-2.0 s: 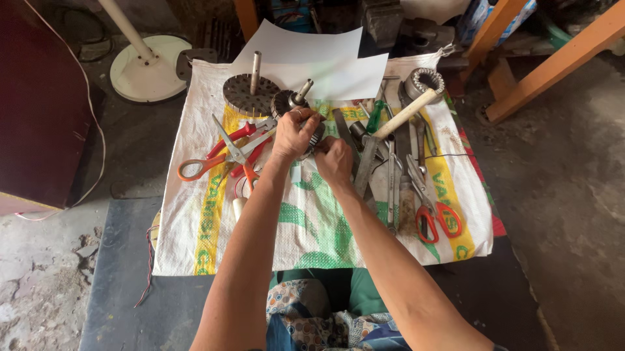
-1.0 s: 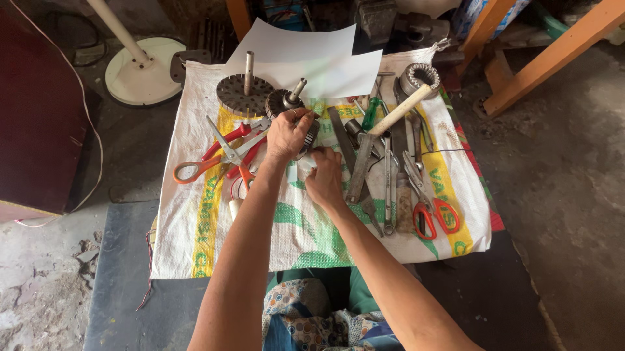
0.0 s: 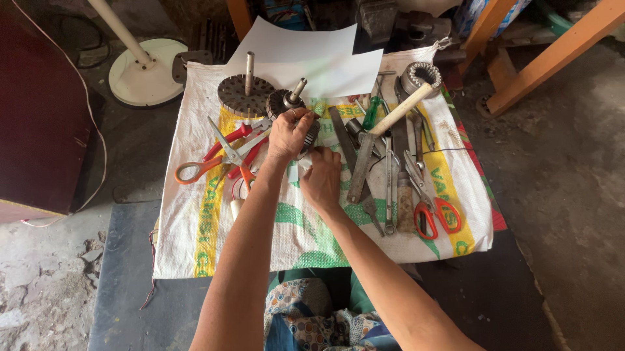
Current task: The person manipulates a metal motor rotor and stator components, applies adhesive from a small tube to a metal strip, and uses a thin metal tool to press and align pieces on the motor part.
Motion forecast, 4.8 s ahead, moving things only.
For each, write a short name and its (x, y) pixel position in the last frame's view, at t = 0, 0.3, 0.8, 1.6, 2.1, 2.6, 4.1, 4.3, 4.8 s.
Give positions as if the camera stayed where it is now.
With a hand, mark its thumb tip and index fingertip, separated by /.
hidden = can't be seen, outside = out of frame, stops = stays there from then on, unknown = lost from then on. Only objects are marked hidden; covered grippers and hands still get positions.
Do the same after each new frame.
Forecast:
left hand: (309, 117)/(310, 113) (308, 117)/(311, 113) (306, 116)/(305, 114) (307, 117)/(300, 125) (295, 154)/(286, 127) (313, 158)/(272, 118) (307, 153)/(289, 127) stops
right hand: (312, 169)/(309, 152) (313, 171)/(307, 155) (318, 170)/(313, 152) (315, 173)/(308, 156) (332, 166)/(331, 143) (329, 165)/(332, 143) (320, 157)/(313, 150) (318, 160)/(312, 152) (317, 163)/(311, 154)

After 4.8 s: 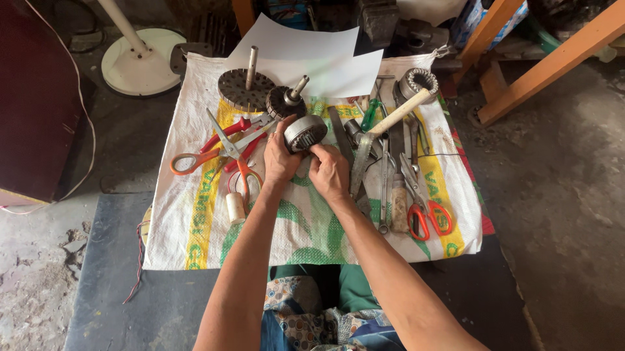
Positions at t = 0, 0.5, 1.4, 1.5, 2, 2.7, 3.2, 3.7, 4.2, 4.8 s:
left hand: (307, 151)/(293, 116) (305, 148)/(290, 118) (304, 148)/(282, 120) (306, 149)/(284, 120) (301, 180)/(291, 157) (310, 166)/(310, 165) (304, 162)/(307, 163) (282, 156)/(284, 161) (293, 163)/(294, 160) (311, 166)/(312, 162)
right hand: (318, 158)/(312, 149) (316, 156)/(312, 148) (317, 157)/(316, 148) (320, 156)/(313, 148) (321, 170)/(317, 153) (322, 171)/(323, 161) (320, 166)/(315, 153) (322, 181)/(324, 170) (326, 166)/(319, 157) (320, 174)/(322, 170)

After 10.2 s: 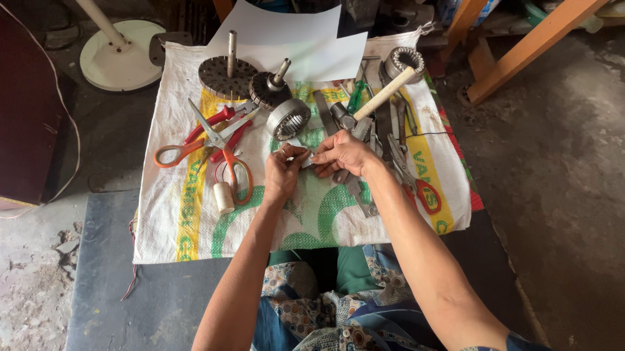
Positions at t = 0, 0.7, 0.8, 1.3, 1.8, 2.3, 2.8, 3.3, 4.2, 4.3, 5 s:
flat steel ruler: (360, 132) (360, 132) (360, 132) (360, 132) (360, 132) (360, 135) (342, 121) (351, 125) (338, 125) (338, 125) (333, 120)
left hand: (306, 155)/(307, 152) (310, 151)/(308, 154) (308, 150)/(305, 153) (308, 146)/(303, 152) (314, 154)/(310, 153) (317, 178)/(315, 167) (309, 174)/(310, 153) (302, 176)/(313, 150) (303, 180)/(316, 158) (302, 180)/(315, 160) (305, 181)/(311, 158)
right hand: (314, 159)/(315, 159) (314, 158)/(315, 159) (313, 158)/(320, 158) (320, 159)/(315, 156) (325, 152)/(328, 148) (342, 156)/(359, 151) (334, 152)/(346, 150) (331, 150)/(334, 143) (321, 147)/(329, 140) (320, 149)/(329, 140) (314, 149)/(323, 139)

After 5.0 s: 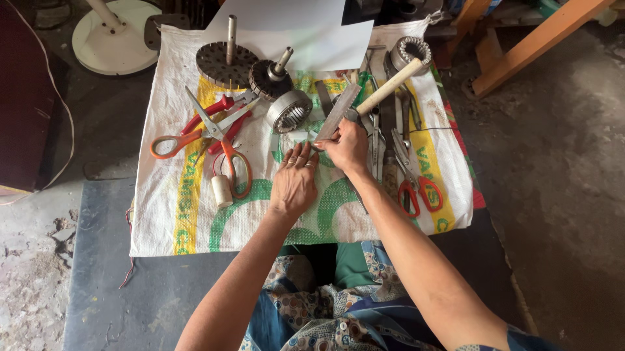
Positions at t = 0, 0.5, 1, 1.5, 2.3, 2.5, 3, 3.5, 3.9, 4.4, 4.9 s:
flat steel ruler: (338, 113) (337, 108) (341, 109) (335, 158) (334, 158) (332, 159) (327, 171) (324, 173) (325, 173) (319, 185) (332, 167)
left hand: (306, 174)/(313, 151) (305, 176)/(313, 154) (309, 170)/(314, 152) (310, 166)/(307, 135) (309, 172)/(293, 125) (306, 170)/(290, 117) (304, 166)/(289, 118) (300, 166)/(285, 123) (303, 167)/(284, 125) (308, 163)/(286, 125) (298, 162)/(283, 121)
right hand: (316, 142)/(325, 132) (316, 141)/(329, 131) (319, 137)/(328, 131) (330, 152)/(330, 151) (325, 151)/(325, 149) (321, 152)/(325, 153) (317, 157)/(324, 157) (309, 167)/(323, 158) (311, 167)/(319, 158) (312, 186)/(315, 162) (319, 156)/(322, 156)

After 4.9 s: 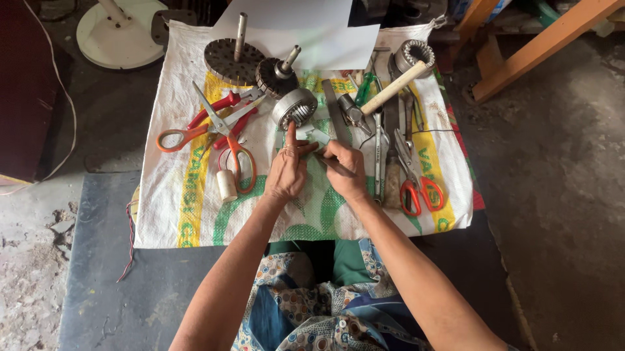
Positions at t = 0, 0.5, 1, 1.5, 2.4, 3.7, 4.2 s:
flat steel ruler: (336, 167) (327, 178) (345, 134) (357, 126) stops
left hand: (301, 161)/(288, 120) (306, 165)/(291, 125) (296, 164)/(293, 121) (290, 155)/(289, 135) (311, 144)/(313, 147) (317, 149)/(315, 151) (316, 150)/(313, 151)
right hand: (322, 155)/(326, 155) (316, 163)/(321, 159) (324, 154)/(325, 149) (322, 153)/(314, 136) (327, 148)/(321, 145) (325, 151)/(320, 150) (325, 152)/(318, 151)

